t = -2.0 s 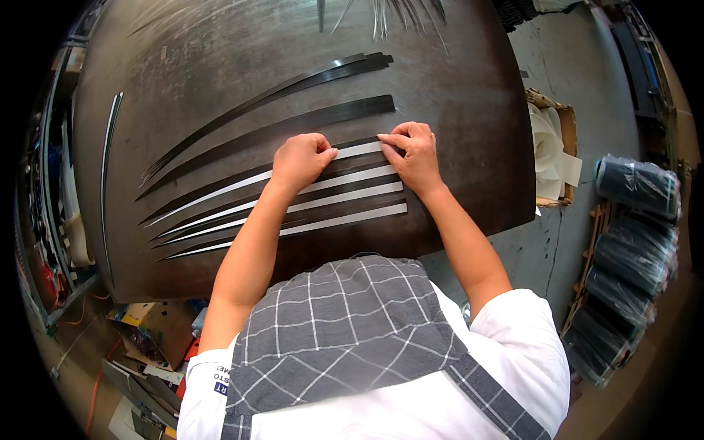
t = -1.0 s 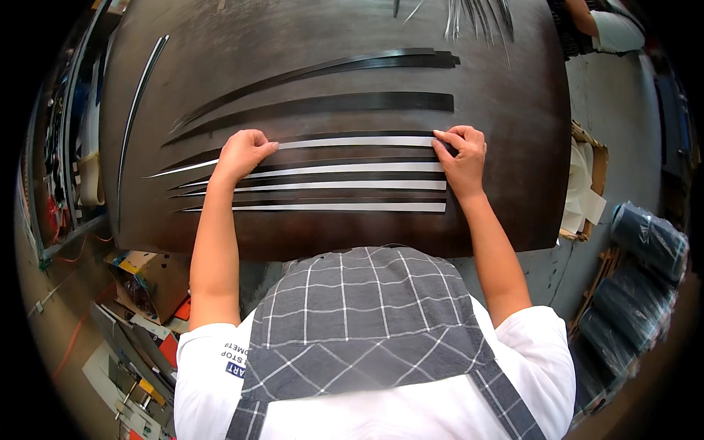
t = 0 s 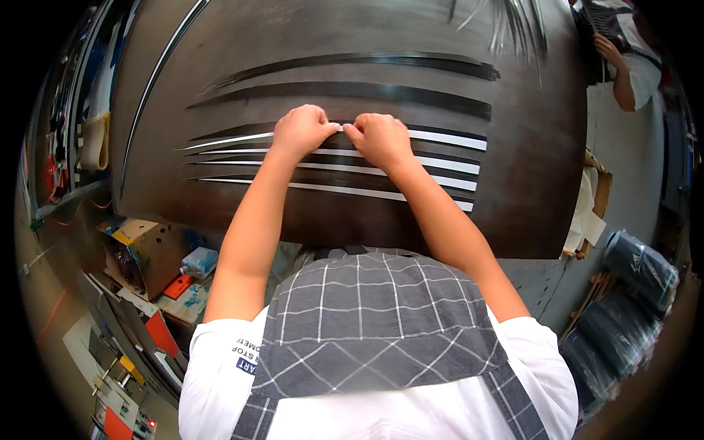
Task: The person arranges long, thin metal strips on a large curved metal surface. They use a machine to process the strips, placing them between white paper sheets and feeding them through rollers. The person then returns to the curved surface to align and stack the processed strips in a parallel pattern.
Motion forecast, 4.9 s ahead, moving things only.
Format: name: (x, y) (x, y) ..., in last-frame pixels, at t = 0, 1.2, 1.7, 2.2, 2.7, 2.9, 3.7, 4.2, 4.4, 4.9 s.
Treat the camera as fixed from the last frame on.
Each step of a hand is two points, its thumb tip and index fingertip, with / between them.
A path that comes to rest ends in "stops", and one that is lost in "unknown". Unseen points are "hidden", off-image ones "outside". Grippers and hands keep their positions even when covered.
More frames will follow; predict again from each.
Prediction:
tapered silver strip on black backing: (350, 129) (391, 131) (387, 130) (384, 129) (399, 130) (389, 126) (383, 124) (384, 127) (385, 145) (385, 143)
tapered silver strip on black backing: (345, 153) (345, 153) (345, 153) (345, 153) (345, 153) (345, 153) (345, 153) (345, 153) (397, 156) (397, 153)
left hand: (336, 128)/(320, 131) (276, 126)/(268, 130) (273, 125)/(265, 129) (251, 127)/(245, 130) (384, 156)/(386, 128) (364, 151)/(357, 122) (276, 129)/(258, 114) (304, 124)/(304, 114) (299, 144)/(297, 137) (307, 145)/(307, 137)
right hand: (350, 127)/(362, 133) (428, 129)/(440, 142) (426, 128)/(438, 142) (422, 127)/(434, 140) (391, 155)/(399, 130) (430, 157)/(454, 132) (492, 156)/(509, 140) (493, 155)/(496, 149) (494, 173)/(496, 167) (493, 174)/(495, 170)

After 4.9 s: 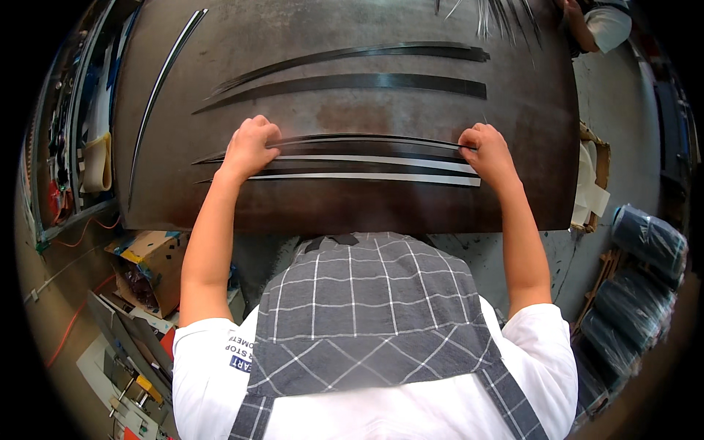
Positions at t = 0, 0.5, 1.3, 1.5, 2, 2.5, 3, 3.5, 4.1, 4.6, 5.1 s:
tapered silver strip on black backing: (343, 136) (344, 153) (346, 176) (346, 178) (358, 182) stops
tapered silver strip on black backing: (343, 141) (344, 156) hidden hidden hidden hidden hidden hidden hidden hidden hidden
tapered black strip: hidden hidden hidden hidden (375, 78) (375, 79) (399, 93) (369, 133) stops
tapered black strip: hidden hidden hidden hidden hidden hidden hidden (370, 84) (357, 80) (358, 78) (369, 106)
left hand: (273, 150)/(271, 143) (271, 162)/(271, 153) (265, 183)/(266, 170) (271, 186)/(278, 163) (329, 119)/(329, 91) (346, 106)/(341, 80) (316, 98)/(310, 71) (302, 127)/(301, 102) (353, 110)/(344, 81) (356, 107)/(345, 79) (282, 116)/(291, 90)
right hand: (463, 150)/(465, 145) (461, 168)/(463, 162) (457, 186)/(462, 175) (452, 190)/(454, 169) (479, 101)/(484, 89) (478, 92)/(482, 83) (500, 104)/(495, 104) (482, 117)/(490, 115) (478, 88)/(478, 79) (482, 86)/(483, 79) (481, 112)/(486, 106)

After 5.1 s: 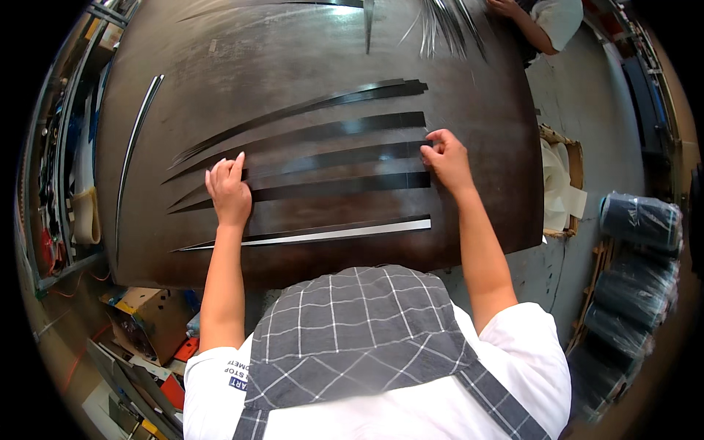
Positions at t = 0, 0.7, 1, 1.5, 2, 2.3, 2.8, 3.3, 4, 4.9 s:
tapered black strip: (306, 134) (305, 132) (304, 132) (306, 129) (304, 131) (305, 134) (302, 128) (306, 154) stops
tapered black strip: hidden hidden hidden hidden hidden hidden hidden hidden (317, 150) (308, 211)
left hand: (236, 181)/(240, 156) (302, 160)/(295, 135) (303, 159)/(295, 135) (305, 156)/(297, 132) (309, 160)/(298, 134) (309, 166)/(300, 141) (288, 152)/(273, 126) (257, 180)/(256, 160) (281, 180)/(271, 160) (229, 224)/(233, 210)
right hand: (423, 147)/(428, 139) (417, 120)/(417, 109) (416, 116)/(416, 104) (407, 124)/(424, 103) (419, 119)/(431, 100) (415, 123)/(430, 104) (438, 102)/(432, 96) (429, 133)/(432, 131) (424, 129)/(422, 127) (431, 191)/(430, 183)

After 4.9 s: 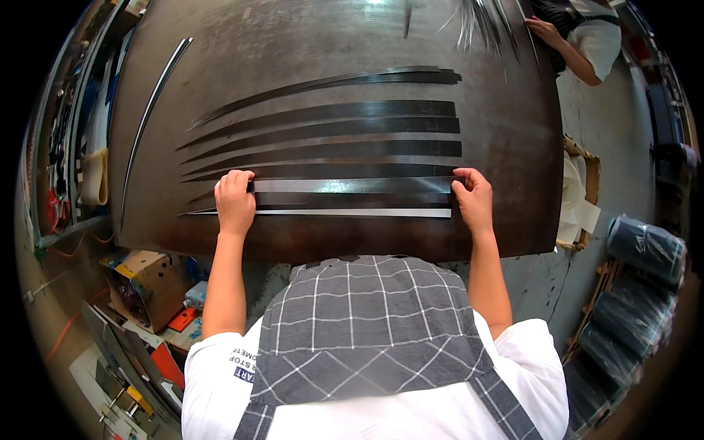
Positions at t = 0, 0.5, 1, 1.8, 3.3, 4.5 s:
tapered silver strip: hidden hidden hidden (337, 81) (354, 195) (351, 190)
left hand: (244, 191)/(250, 177) (259, 191)/(259, 174) (268, 181)/(263, 164) (271, 161)/(263, 144) (406, 190)/(393, 191) (408, 186)/(393, 186)
right hand: (454, 182)/(454, 174) (449, 185)/(452, 171) (447, 168)/(450, 154) (445, 90)/(445, 84) (461, 186)/(455, 182) (454, 188)/(455, 182)

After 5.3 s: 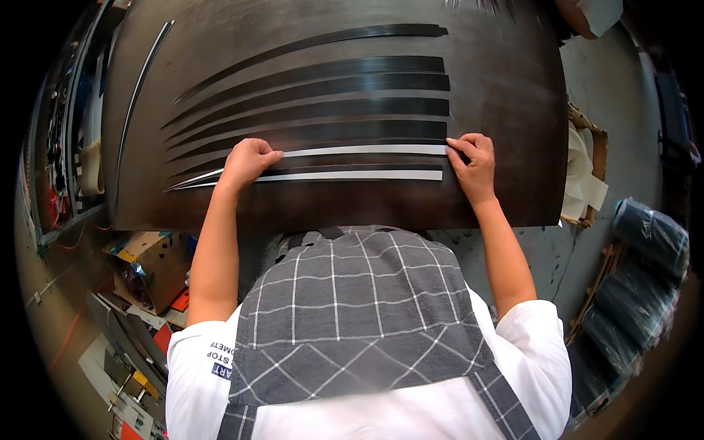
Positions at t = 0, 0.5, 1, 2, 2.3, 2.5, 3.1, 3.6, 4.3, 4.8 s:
tapered silver strip: (317, 152) (316, 152) (317, 151) (307, 151) stops
left hand: (279, 156)/(268, 162) (281, 156)/(270, 161) (282, 154)/(271, 160) (203, 166)/(200, 172) (204, 166)/(199, 171) (204, 165)/(199, 171) (198, 166)/(194, 170) (225, 175)/(218, 159) (195, 169)/(187, 171) (186, 165)/(184, 164)

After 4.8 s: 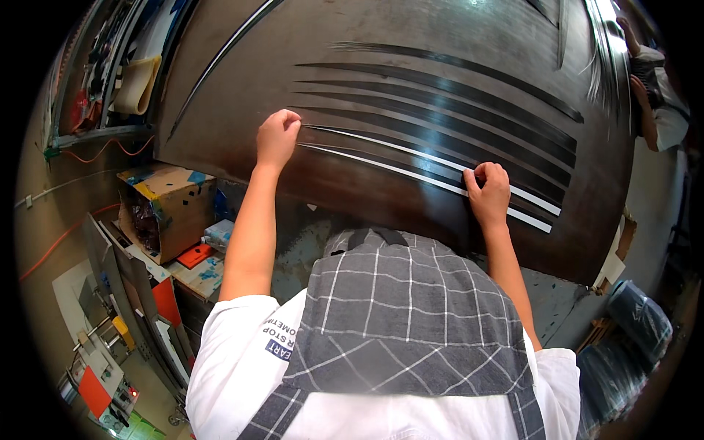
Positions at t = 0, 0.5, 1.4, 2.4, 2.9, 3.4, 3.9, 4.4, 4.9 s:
tapered silver strip: (430, 157) (428, 158) (426, 157) (441, 170) stops
tapered silver strip: hidden hidden hidden hidden (511, 78) (501, 76) (502, 77) (532, 97) (498, 166)
left hand: (297, 120)/(294, 118) (309, 128)/(302, 128) (207, 145)/(206, 136) (322, 166)/(334, 153) (517, 120)/(519, 98) (524, 116)/(523, 91) (524, 116)/(525, 92) (547, 112)/(553, 104) (523, 176)/(512, 172)
right hand: (467, 171)/(479, 175) (467, 172)/(479, 176) (468, 172)/(478, 176) (460, 195)/(461, 191) (557, 165)/(555, 162) (574, 112)/(569, 115) (574, 109)/(569, 112) (587, 131)/(582, 126) (557, 195)/(557, 189)

